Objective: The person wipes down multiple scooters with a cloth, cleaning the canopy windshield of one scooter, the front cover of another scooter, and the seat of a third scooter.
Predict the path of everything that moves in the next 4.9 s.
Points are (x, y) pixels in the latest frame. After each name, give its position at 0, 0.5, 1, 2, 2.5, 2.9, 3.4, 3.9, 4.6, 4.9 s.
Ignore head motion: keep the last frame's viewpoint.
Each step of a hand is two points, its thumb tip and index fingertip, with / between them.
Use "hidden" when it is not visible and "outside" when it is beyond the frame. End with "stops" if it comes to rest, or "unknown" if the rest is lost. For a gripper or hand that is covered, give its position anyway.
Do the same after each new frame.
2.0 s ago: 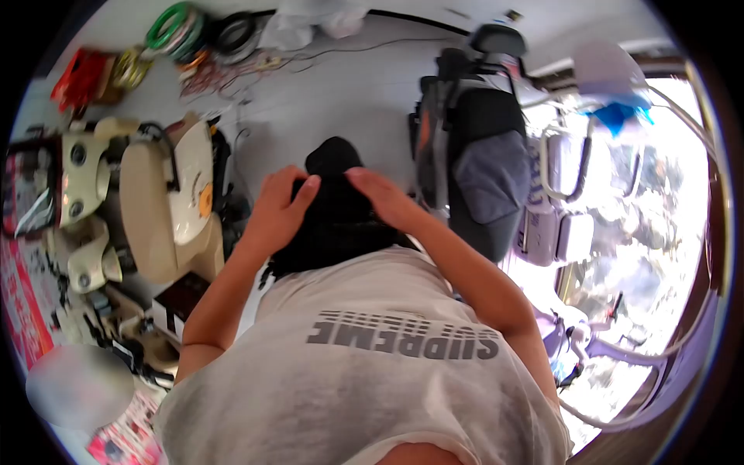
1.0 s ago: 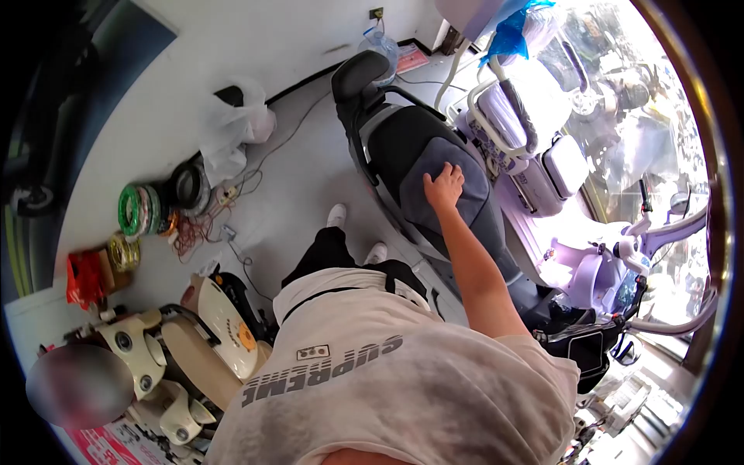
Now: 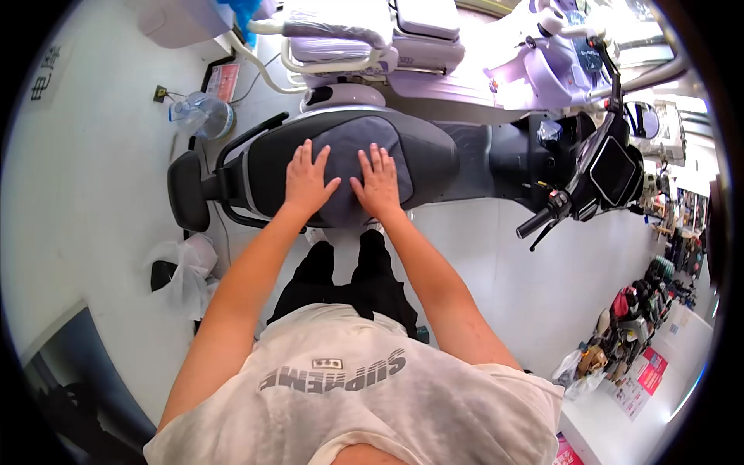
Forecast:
dark gray cleaning cloth: (351, 172) (368, 179) (367, 211) (508, 308) (560, 319) (590, 288) (623, 240) (641, 195) (644, 113) (672, 87)
left hand: (334, 179)/(325, 147) (342, 203)/(335, 192) (342, 241)/(336, 226) (487, 324)/(487, 320) (571, 324)/(569, 316) (596, 295)/(598, 288) (638, 248)/(642, 241) (653, 214)/(658, 198) (662, 142)/(667, 126) unknown
right hand: (354, 179)/(363, 151) (407, 171)/(406, 169) (409, 212)/(412, 206) (541, 331)/(548, 327) (584, 330)/(588, 329) (607, 300)/(609, 300) (627, 254)/(629, 253) (650, 192)/(650, 188) (643, 112)/(644, 104) unknown

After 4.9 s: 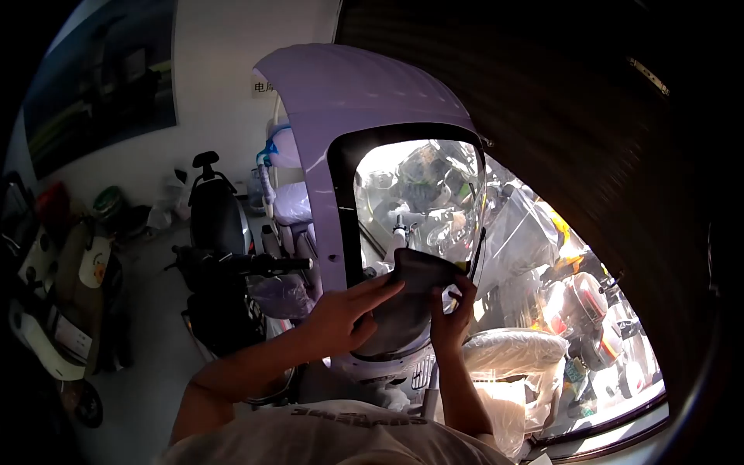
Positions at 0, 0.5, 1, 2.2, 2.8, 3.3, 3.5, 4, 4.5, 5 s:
dark gray cleaning cloth: (409, 302) (351, 169) (357, 168) (359, 161) (378, 157) (393, 154) (393, 157) (420, 153) (434, 148) (446, 149)
left hand: (367, 317)/(402, 282) (316, 184)/(302, 147) (326, 143)/(308, 116) (327, 137)/(311, 110) (361, 135)/(341, 102) (361, 123)/(332, 83) (356, 119)/(331, 83) (348, 105)/(329, 78) (343, 102)/(328, 78) (338, 101)/(325, 78)
right hand: (435, 290)/(458, 276) (339, 147)/(365, 118) (333, 147)/(356, 114) (332, 145)/(350, 109) (365, 140)/(377, 109) (382, 133)/(396, 105) (368, 129)/(390, 106) (403, 125)/(429, 108) (427, 118)/(448, 109) (444, 118)/(462, 113)

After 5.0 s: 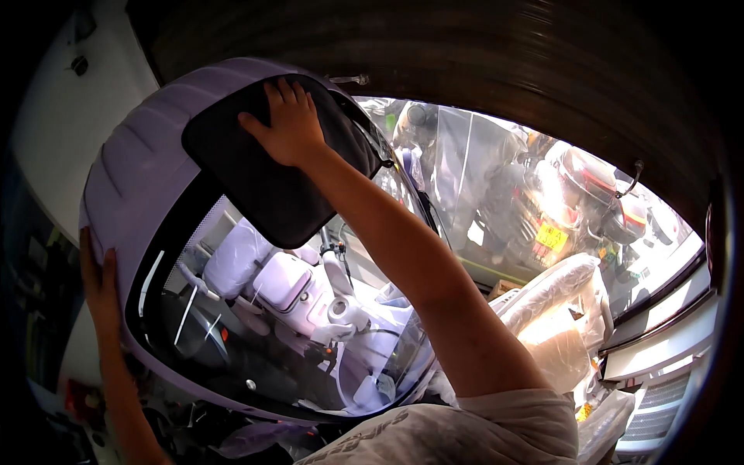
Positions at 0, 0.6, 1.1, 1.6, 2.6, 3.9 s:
dark gray cleaning cloth: (282, 157) (310, 146) (364, 151) (398, 188) (191, 312) (256, 241)
right hand: (241, 119)/(274, 81) (284, 90)/(308, 71) (353, 106)/(362, 101) (393, 162)/(395, 146) (142, 296)/(138, 245) (218, 237)/(213, 177)

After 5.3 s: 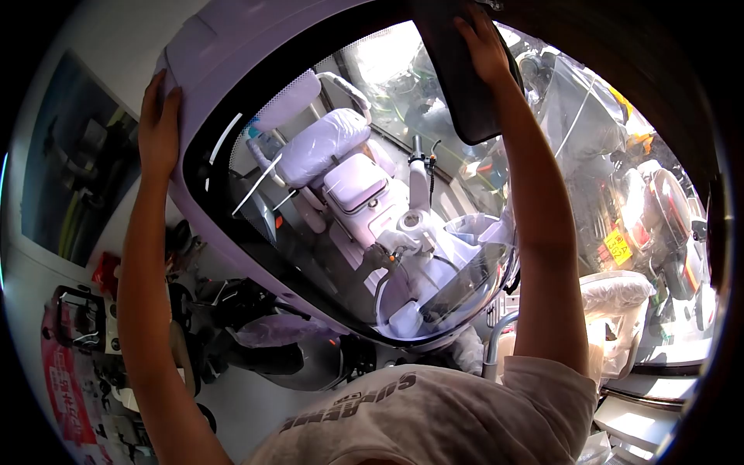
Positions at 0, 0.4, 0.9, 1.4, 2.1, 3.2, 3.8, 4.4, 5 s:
dark gray cleaning cloth: (467, 67) (484, 76) (515, 141) (443, 118) (246, 225) (465, 116) (510, 176) (423, 171) (276, 259)
right hand: (458, 22)/(472, 7) (492, 44)/(489, 28) (516, 107)/(520, 92) (441, 80)/(465, 57) (213, 230)/(190, 179) (454, 75)/(465, 41) (524, 145)/(526, 135) (422, 130)/(458, 109) (252, 249)/(252, 202)

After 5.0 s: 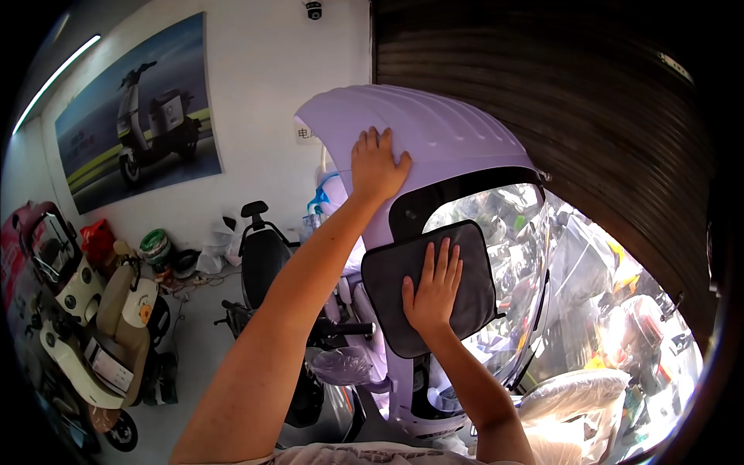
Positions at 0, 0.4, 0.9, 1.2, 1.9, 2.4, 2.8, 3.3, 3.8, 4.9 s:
dark gray cleaning cloth: (429, 288) (448, 299) (494, 281) (522, 264) (529, 288) (508, 313) (471, 306) (433, 326) (473, 332) (528, 301)
left hand: (404, 156)/(386, 129) (404, 156)/(387, 128) (401, 154)/(385, 128) (402, 154)/(387, 129) (387, 152)/(384, 129) (395, 152)/(378, 142) (420, 173)/(380, 144) (418, 170)/(380, 139) (414, 169)/(379, 139) (388, 160)/(365, 138)
right hand: (408, 279)/(433, 246) (429, 300)/(449, 262) (485, 270)/(505, 240) (518, 246)/(532, 224) (542, 270)/(547, 260) (522, 291)/(534, 289) (476, 283)/(500, 273) (403, 325)/(425, 297) (451, 328)/(478, 300) (535, 283)/(546, 271)

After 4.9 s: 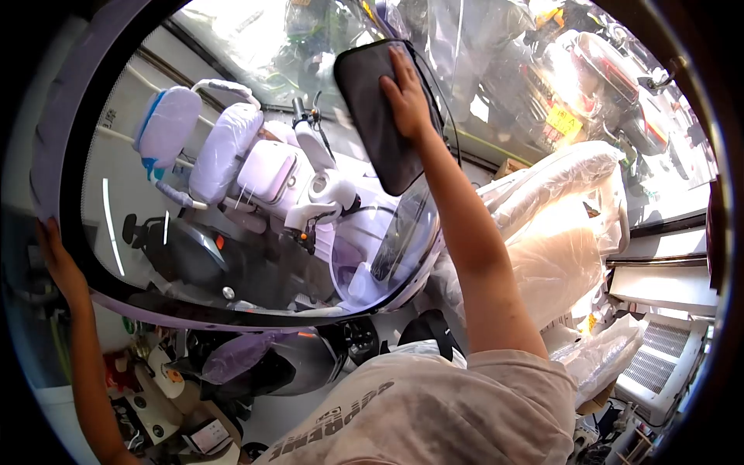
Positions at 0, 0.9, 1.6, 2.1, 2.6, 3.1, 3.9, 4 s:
dark gray cleaning cloth: (387, 113) (381, 198) (325, 306) (356, 286) (398, 201) (426, 155) (425, 214) (422, 220)
left hand: (49, 223)/(38, 217) (57, 206)/(49, 195) (49, 206)/(49, 209) (49, 189)/(42, 178) (53, 201)/(48, 182) (48, 217)/(38, 216) (48, 220)/(48, 219) (48, 217)/(49, 216)
right hand: (380, 81)/(393, 50) (366, 161)/(398, 132) (306, 298)/(333, 264) (342, 271)/(370, 235) (391, 171)/(414, 139) (428, 131)/(432, 116) (433, 193)/(438, 182) (429, 199)/(436, 187)

